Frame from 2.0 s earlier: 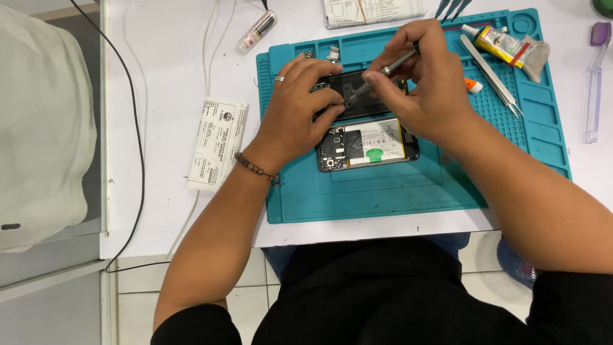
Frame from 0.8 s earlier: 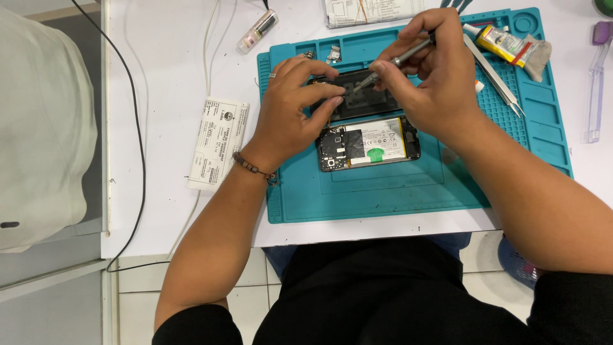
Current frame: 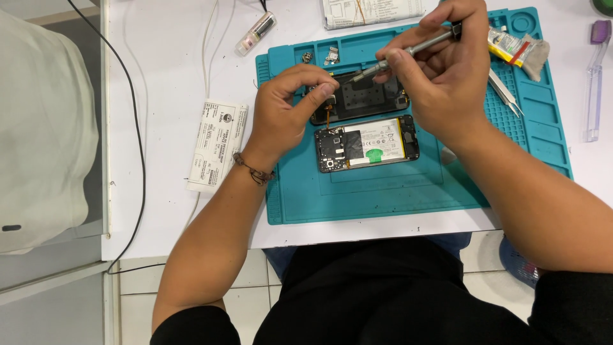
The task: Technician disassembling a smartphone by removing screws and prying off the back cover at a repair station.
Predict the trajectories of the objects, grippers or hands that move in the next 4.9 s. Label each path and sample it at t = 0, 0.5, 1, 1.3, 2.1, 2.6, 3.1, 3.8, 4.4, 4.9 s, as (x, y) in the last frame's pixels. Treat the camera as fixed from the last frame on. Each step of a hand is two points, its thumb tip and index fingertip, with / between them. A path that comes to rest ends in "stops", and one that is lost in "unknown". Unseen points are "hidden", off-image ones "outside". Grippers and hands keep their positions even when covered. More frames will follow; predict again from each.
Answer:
silver precision screwdriver: (402, 54) (401, 57) (393, 69) (396, 65) (333, 147) (330, 152) (319, 158) hidden hidden hidden
left hand: (330, 87)/(336, 85) (334, 89)/(339, 88) (332, 89)/(337, 87) (314, 78)/(321, 68) (312, 90)/(304, 99) (298, 120)/(283, 130) (304, 128)/(292, 140) (304, 127)/(294, 140) (304, 127)/(302, 140) (311, 124)/(304, 140)
right hand: (391, 49)/(427, 30) (388, 54)/(424, 33) (376, 78)/(411, 54) (379, 65)/(415, 43) (318, 159)/(315, 134) (316, 161)/(310, 143) (326, 163)/(308, 148) (309, 166)/(310, 152) (307, 166)/(313, 152) (315, 164)/(304, 149)

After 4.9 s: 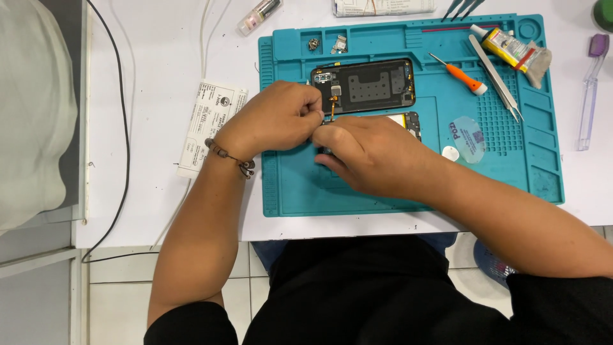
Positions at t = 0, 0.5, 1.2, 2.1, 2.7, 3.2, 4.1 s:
silver precision screwdriver: hidden (440, 50) (431, 64) (417, 67) (419, 70) (357, 134) hidden
left hand: (319, 113)/(310, 129) (338, 90)/(347, 86) (345, 96)/(352, 95) (343, 90)/(350, 92) (338, 91)/(347, 56) (330, 139)/(335, 63) (329, 141)/(335, 65)
right hand: (322, 155)/(314, 138) (425, 43)/(474, 29) (405, 61)/(458, 39) (401, 70)/(448, 50) (402, 69)/(444, 52) (341, 146)/(345, 120) (333, 158)/(325, 149)

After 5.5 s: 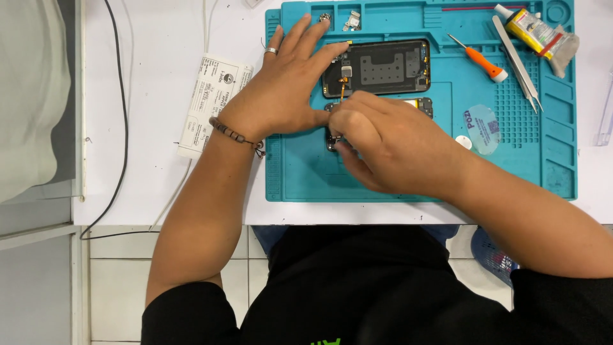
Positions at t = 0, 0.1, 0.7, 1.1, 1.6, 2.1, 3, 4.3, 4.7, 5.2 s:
silver precision screwdriver: hidden hidden hidden hidden (531, 7) (511, 100) (521, 101) stops
black smartphone body: (379, 125) (378, 123) (380, 124) (382, 123) (381, 123) (382, 124) (378, 114) (402, 67) stops
phone back cover: (375, 69) (375, 69) (375, 69) (375, 69) (375, 69) (375, 69) (375, 69) (342, 67) (393, 75) (398, 73)
left hand: (338, 120)/(345, 46) (340, 119)/(344, 44) (338, 119)/(343, 32) (336, 116)/(345, 35) (340, 124)/(346, 34) (344, 103)/(354, 37) (320, 69)/(337, 30) (342, 99)/(357, 20) (351, 103)/(362, 25) (355, 97)/(361, 16)
right hand: (334, 140)/(342, 132) (325, 140)/(343, 127) (339, 139)/(342, 139) (333, 141)/(341, 130) (529, 22)/(555, 19) (509, 109)/(515, 100) (396, 131)/(392, 112) (409, 109)/(418, 34) (404, 111)/(405, 39) (402, 112)/(404, 35)

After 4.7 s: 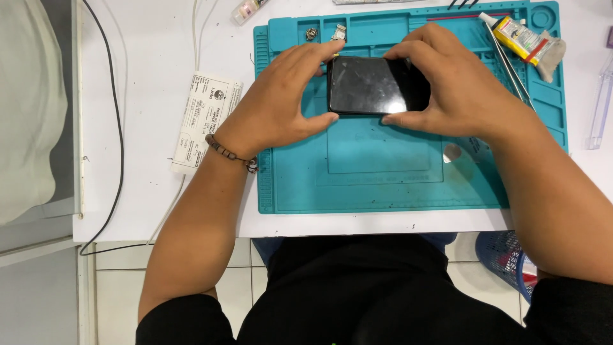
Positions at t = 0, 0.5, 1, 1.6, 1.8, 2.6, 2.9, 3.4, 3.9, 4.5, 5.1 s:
black smartphone body: (382, 85) (384, 84) (363, 99) (362, 96) (368, 88) (379, 96) (390, 93) (379, 119) (360, 102) (365, 102) (370, 99)
phone back cover: (378, 88) (383, 86) (363, 97) (362, 94) (368, 85) (378, 93) (389, 88) (377, 117) (358, 89) (364, 98) (368, 97)
left hand: (337, 117)/(342, 44) (341, 111)/(341, 35) (341, 74)/(345, 81) (338, 73)/(346, 75) (333, 69)/(340, 63) (362, 102)/(366, 93) (369, 103)/(376, 89) (378, 126)/(384, 114) (338, 99)/(338, 78) (371, 104)/(377, 93) (364, 106)/(366, 95)
right hand: (390, 123)/(387, 53) (388, 124)/(386, 51) (367, 133)/(366, 67) (360, 128)/(373, 62) (424, 68)/(404, 52) (401, 94)/(397, 86) (419, 103)/(415, 56) (391, 132)/(385, 107) (379, 124)/(380, 110) (380, 104)/(376, 88) (381, 112)/(374, 89)

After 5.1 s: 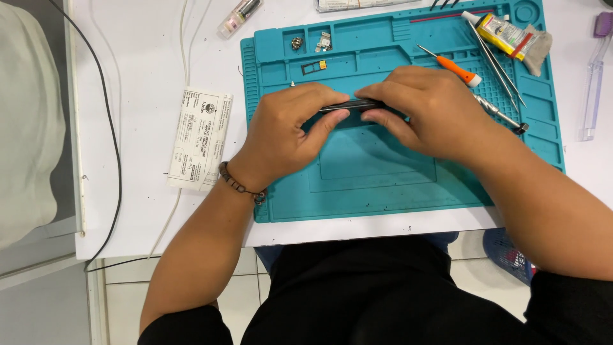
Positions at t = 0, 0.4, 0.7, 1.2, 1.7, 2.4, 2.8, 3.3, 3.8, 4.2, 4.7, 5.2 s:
black smartphone body: (353, 105) (353, 114) (360, 106) (369, 99) (375, 99) (377, 109) (370, 123) (370, 131) (365, 129) (363, 140) (367, 149) (373, 120)
phone back cover: (353, 103) (354, 110) (360, 102) (370, 96) (375, 96) (377, 105) (370, 119) (371, 127) (365, 126) (365, 134) (363, 145) (359, 127)
left hand: (347, 113)/(348, 102) (352, 117)/(352, 109) (348, 111)/(350, 101) (354, 109)/(353, 98) (357, 109)/(359, 98) (360, 117)/(365, 107) (367, 134)/(368, 108) (364, 143)/(367, 124) (359, 136)/(364, 120) (364, 150)/(359, 132) (367, 175)/(369, 137) (382, 184)/(364, 122)
right hand: (366, 117)/(358, 95) (360, 119)/(354, 103) (378, 112)/(372, 98) (391, 107)/(383, 88) (393, 106)/(392, 85) (391, 114)/(396, 93) (386, 132)/(379, 104) (379, 138)/(378, 119) (380, 132)/(371, 119) (376, 148)/(375, 124) (381, 150)/(381, 123) (371, 164)/(364, 52)

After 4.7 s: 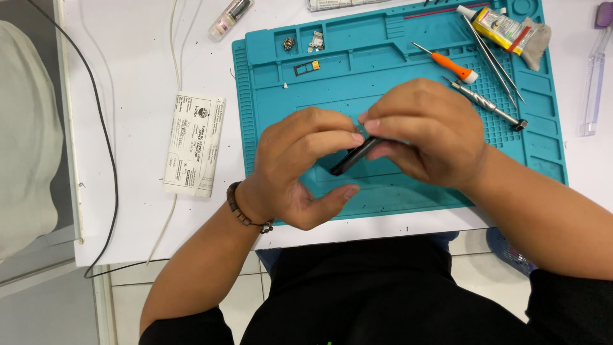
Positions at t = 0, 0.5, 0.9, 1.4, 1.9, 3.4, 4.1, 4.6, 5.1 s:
black smartphone body: (356, 154) (362, 125) (356, 140) (365, 139) (367, 124) (365, 88) (346, 89) (342, 98) (338, 105)
phone back cover: (352, 150) (348, 132) (353, 149) (361, 151) (367, 135) (368, 111) (344, 120) (341, 125) (337, 128)
metal tweezers: (492, 60) (492, 60) (492, 60) (492, 60) (492, 60) (492, 60) (492, 60) (480, 59) (418, 87)
left hand: (357, 182)/(358, 142) (373, 190)/(352, 128) (347, 158)/(340, 139) (340, 128)/(337, 139) (347, 128)/(350, 127) (345, 107)/(352, 103) (328, 105)/(332, 98) (325, 115)/(333, 105) (317, 118)/(331, 114)
right hand: (372, 154)/(371, 127) (362, 169)/(351, 55) (351, 159)/(327, 134) (352, 154)/(359, 151) (379, 127)/(390, 123) (517, 74)/(508, 64) unknown

